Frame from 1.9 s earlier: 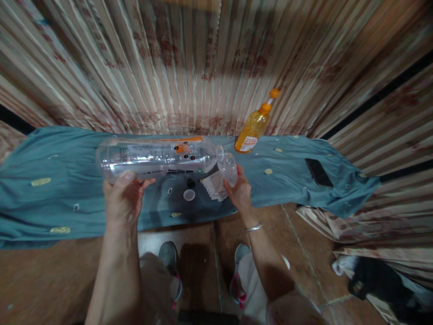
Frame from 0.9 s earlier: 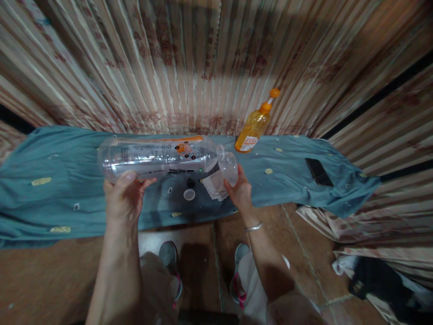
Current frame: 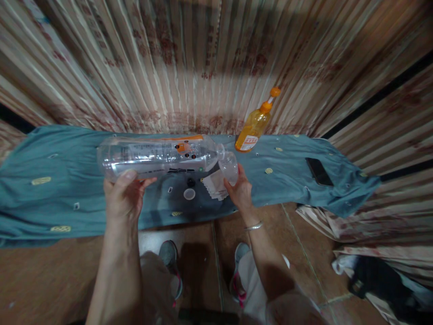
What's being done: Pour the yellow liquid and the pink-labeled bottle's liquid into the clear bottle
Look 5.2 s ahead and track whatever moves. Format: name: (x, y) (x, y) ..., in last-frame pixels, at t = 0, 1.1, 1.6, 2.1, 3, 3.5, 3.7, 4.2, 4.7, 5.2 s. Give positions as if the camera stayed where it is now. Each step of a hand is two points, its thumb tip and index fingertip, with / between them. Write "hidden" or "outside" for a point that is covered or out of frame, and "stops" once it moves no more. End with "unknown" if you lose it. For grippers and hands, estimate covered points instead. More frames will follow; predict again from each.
left hand: (140, 172)/(129, 159) (139, 173)/(129, 158) (139, 173)/(130, 158) (138, 172)/(127, 155) (140, 172)/(126, 154) (141, 172)/(127, 154) (140, 173)/(126, 154) (140, 171)/(124, 150) (138, 173)/(121, 153) (138, 173)/(121, 155)

